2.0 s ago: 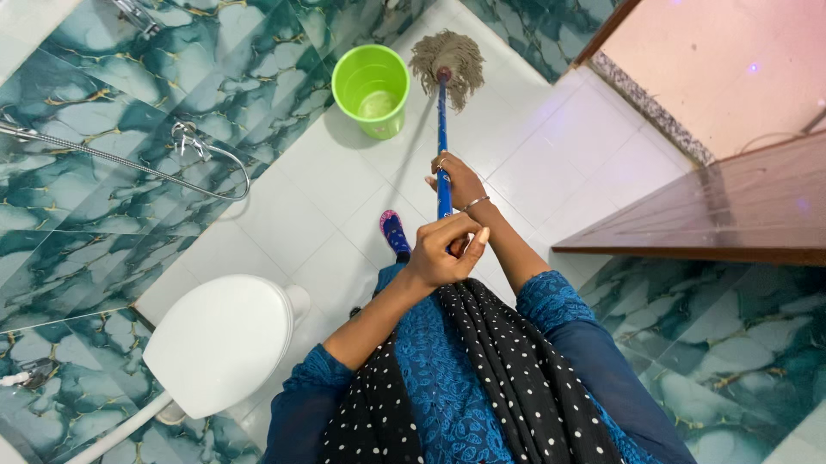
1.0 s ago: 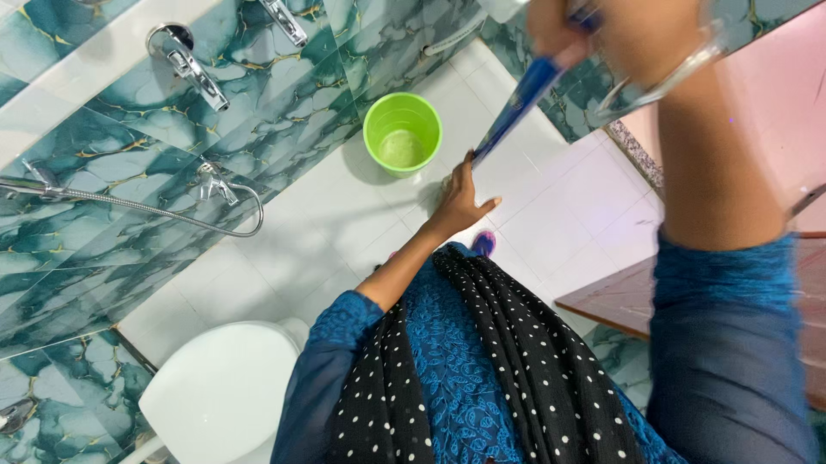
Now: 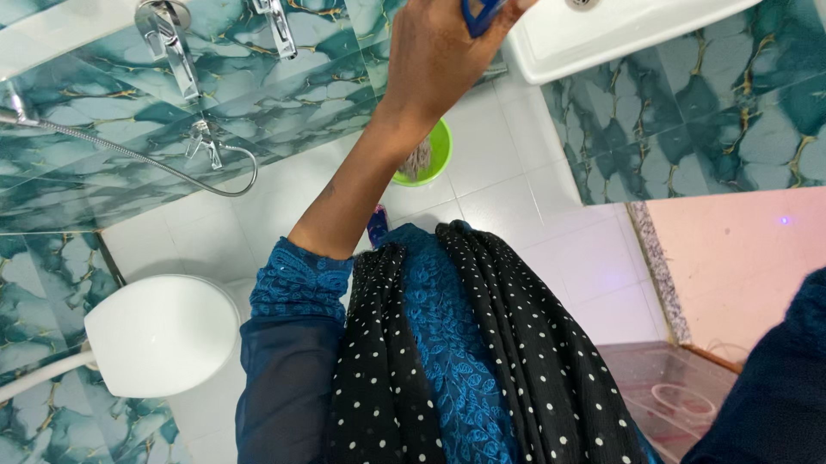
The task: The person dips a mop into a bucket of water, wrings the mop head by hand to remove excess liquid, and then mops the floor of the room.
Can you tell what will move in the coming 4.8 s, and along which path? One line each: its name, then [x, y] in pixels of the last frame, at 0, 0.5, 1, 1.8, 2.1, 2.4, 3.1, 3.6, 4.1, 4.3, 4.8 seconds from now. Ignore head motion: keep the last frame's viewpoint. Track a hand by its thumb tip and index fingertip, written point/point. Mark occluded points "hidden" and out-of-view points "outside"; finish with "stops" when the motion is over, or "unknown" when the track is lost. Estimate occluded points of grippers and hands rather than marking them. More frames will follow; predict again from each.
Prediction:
string mop with blue handle: [475, 18] [454, 88] [463, 90] [465, 83] [468, 82] [469, 59] [474, 22] [449, 37] [424, 104] [395, 126] [379, 213]
left hand: [527, 13]/outside [436, 150]/[421, 127] [332, 206]/[336, 210] [349, 190]/[356, 194] [340, 230]/[332, 240] [348, 212]/[346, 219] [329, 238]/[329, 257] [352, 198]/[348, 203] [351, 217]/[342, 224] [406, 194]/[407, 187] [422, 184]/[412, 181]
right hand: [522, 46]/[528, 47] [449, 75]/[457, 66] [486, 36]/[496, 41] [479, 18]/[485, 29] [439, 79]/[443, 81] [439, 46]/[457, 72] [440, 21]/[454, 43] [413, 36]/[434, 63] [414, 133]/[422, 137] [402, 163]/[407, 159] [376, 217]/[375, 208]

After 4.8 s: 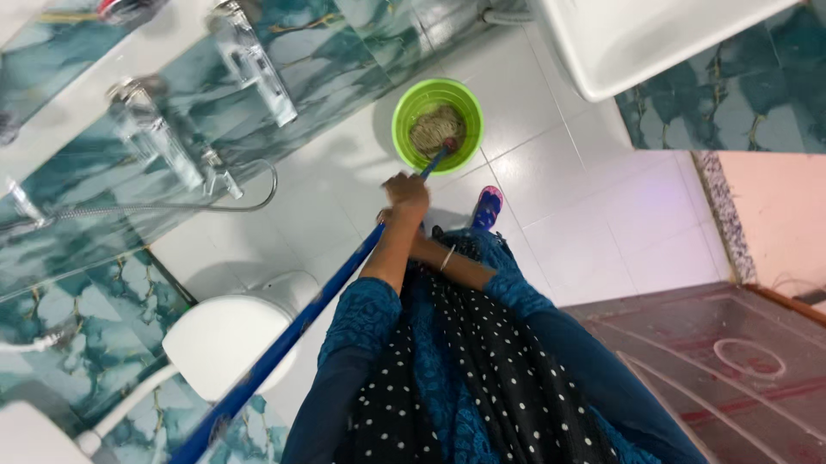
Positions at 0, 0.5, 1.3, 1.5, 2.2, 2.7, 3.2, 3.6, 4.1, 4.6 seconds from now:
string mop with blue handle: [381, 229] [418, 193] [395, 213] [394, 208] [389, 212] [400, 186] [414, 184] [423, 182] [433, 187] [433, 166]
left hand: [423, 187]/[412, 182] [418, 216]/[406, 212] [396, 248]/[388, 249] [369, 287]/[380, 283] [327, 191]/[349, 194] [382, 105]/[428, 123] [400, 145]/[428, 144] [401, 164]/[431, 159] [401, 162]/[432, 164] [430, 131]/[434, 121]
right hand: [377, 238]/[375, 226] [381, 286]/[374, 263] [432, 170]/[430, 175] [419, 145]/[421, 153] [393, 179]/[394, 186] [380, 245]/[391, 223] [453, 171]/[438, 176] [454, 98]/[408, 94] [447, 86]/[437, 92] [435, 70]/[447, 61]

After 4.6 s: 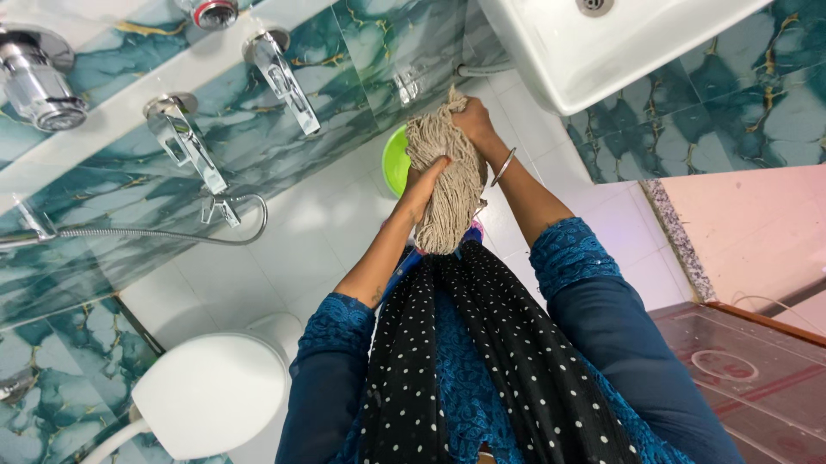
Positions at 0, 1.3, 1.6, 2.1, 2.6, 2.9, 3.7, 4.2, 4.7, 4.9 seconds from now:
string mop with blue handle: [447, 193] [438, 186] [443, 189] [433, 191] [428, 173] [437, 176] [455, 171] [457, 173] stops
left hand: [447, 159]/[448, 154] [428, 141]/[444, 147] [434, 138]/[444, 143] [417, 136]/[414, 132] [424, 134]/[433, 128] [423, 136]/[437, 133] [470, 170]/[449, 136] [471, 160]/[445, 142] stops
right hand: [444, 115]/[452, 109] [437, 118]/[419, 94] [420, 136]/[418, 114] [412, 123]/[417, 107] [433, 64]/[430, 54] [500, 82]/[443, 46] [430, 110]/[429, 99] stops

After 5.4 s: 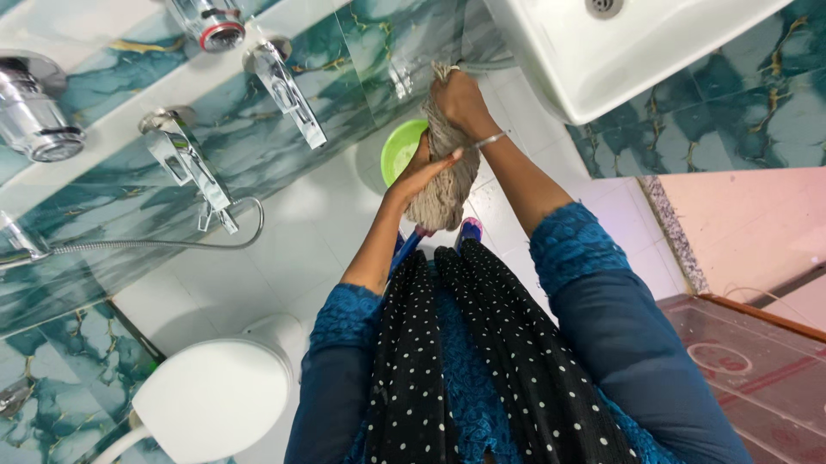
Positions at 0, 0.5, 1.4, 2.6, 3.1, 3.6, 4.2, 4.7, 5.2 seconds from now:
string mop with blue handle: [445, 165] [440, 174] [456, 157] [437, 144] [453, 138] [455, 134] [446, 132] [441, 126] [456, 116]
left hand: [459, 156]/[431, 118] [437, 144]/[451, 147] [483, 153]/[451, 123] [439, 120]/[435, 120] [451, 136]/[437, 125] [479, 165]/[454, 133] [464, 141]/[435, 132] [459, 138]/[428, 121] [460, 145]/[448, 120]
right hand: [435, 81]/[449, 84] [493, 63]/[425, 47] [423, 88]/[439, 89] [490, 108]/[477, 92] [468, 111]/[467, 83] [448, 140]/[486, 61] [436, 111]/[480, 65] [435, 101]/[478, 66] [486, 99]/[478, 84]

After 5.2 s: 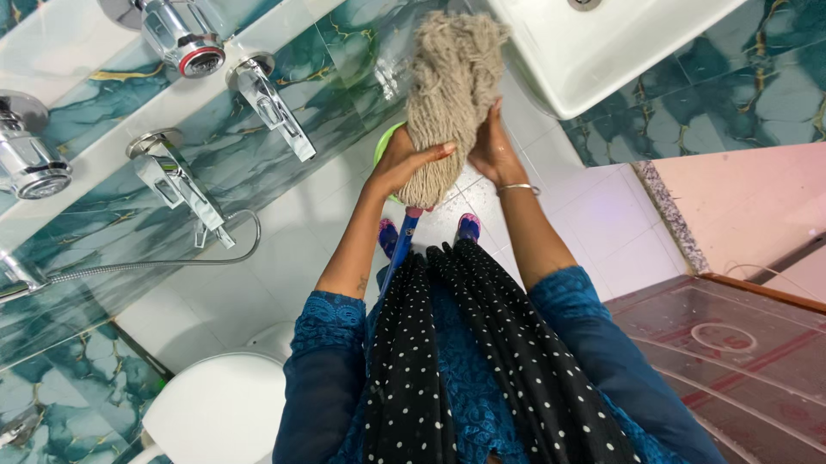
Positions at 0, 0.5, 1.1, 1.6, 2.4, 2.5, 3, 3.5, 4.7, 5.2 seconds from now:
string mop with blue handle: [444, 122] [467, 130] [465, 135] [459, 119] [437, 114] [437, 117] [441, 110] [450, 115] [477, 158] [453, 164]
left hand: [450, 152]/[437, 127] [442, 160]/[447, 138] [448, 171]/[443, 129] [468, 165]/[440, 103] [450, 138]/[423, 110] [448, 139]/[422, 112] [444, 135]/[419, 104] [453, 132]/[439, 109] [481, 191]/[484, 169] [481, 165]/[477, 155]
right hand: [473, 105]/[464, 88] [516, 79]/[482, 59] [495, 149]/[490, 94] [465, 77]/[466, 73] [440, 72]/[485, 37] [440, 70]/[483, 34] [449, 60]/[498, 28] [459, 80]/[477, 28] [472, 105]/[507, 114] [419, 121]/[426, 112]

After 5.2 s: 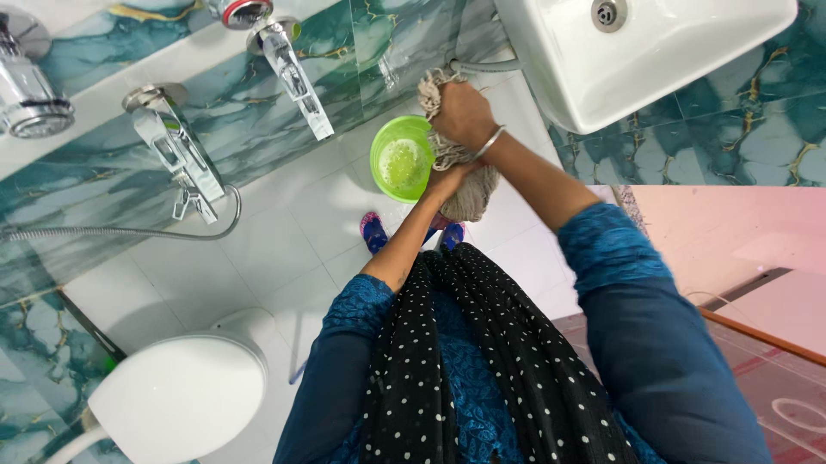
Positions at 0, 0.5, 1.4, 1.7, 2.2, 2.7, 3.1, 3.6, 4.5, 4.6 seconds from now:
string mop with blue handle: [456, 157] [447, 158] [452, 146] [464, 180] [479, 175] [466, 176] [464, 176] [453, 157] [478, 140] [474, 141]
left hand: [483, 163]/[479, 153] [467, 161]/[456, 152] [421, 105]/[460, 105] [434, 134]/[487, 147] [484, 168]/[480, 149] [473, 149]/[468, 149] [467, 150]/[453, 162] [443, 135]/[447, 142] [459, 196]/[454, 153] [471, 188]/[453, 148]
right hand: [431, 107]/[438, 100] [430, 114]/[434, 111] [520, 65]/outside [514, 112]/[467, 37] [464, 75]/[483, 99] [427, 98]/[441, 112] [429, 98]/[441, 103] [458, 78]/[459, 55] [496, 103]/[498, 56] [481, 109]/[489, 61]

